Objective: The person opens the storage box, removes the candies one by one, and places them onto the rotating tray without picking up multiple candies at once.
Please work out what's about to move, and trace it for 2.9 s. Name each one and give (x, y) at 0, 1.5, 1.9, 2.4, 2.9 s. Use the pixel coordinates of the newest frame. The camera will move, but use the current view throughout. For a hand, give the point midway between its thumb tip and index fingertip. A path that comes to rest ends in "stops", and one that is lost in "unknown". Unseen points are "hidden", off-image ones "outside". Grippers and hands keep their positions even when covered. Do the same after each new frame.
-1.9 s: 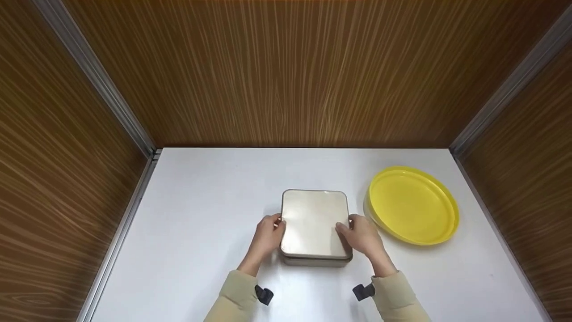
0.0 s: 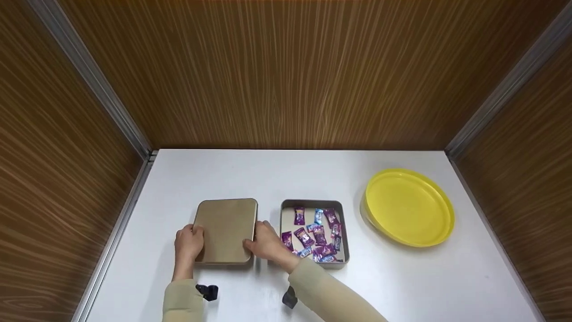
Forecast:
left hand: (201, 224) (206, 230) (207, 229) (204, 227) (215, 220)
right hand: (253, 235) (256, 236) (257, 235) (252, 235) (267, 224)

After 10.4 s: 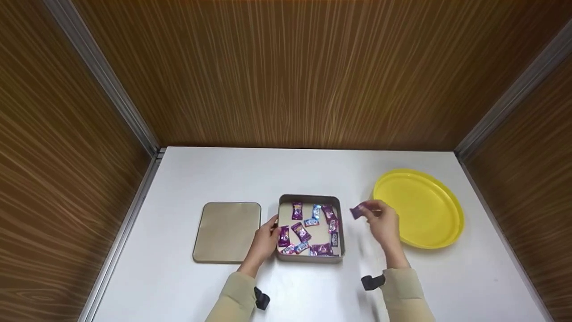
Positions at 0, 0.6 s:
purple wrapped candy: (357, 212) (393, 213)
right hand: (367, 205) (402, 204)

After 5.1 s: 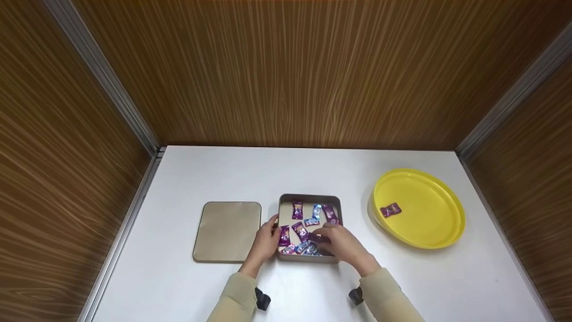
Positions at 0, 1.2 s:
purple wrapped candy: (316, 237) (354, 211)
right hand: (319, 238) (361, 210)

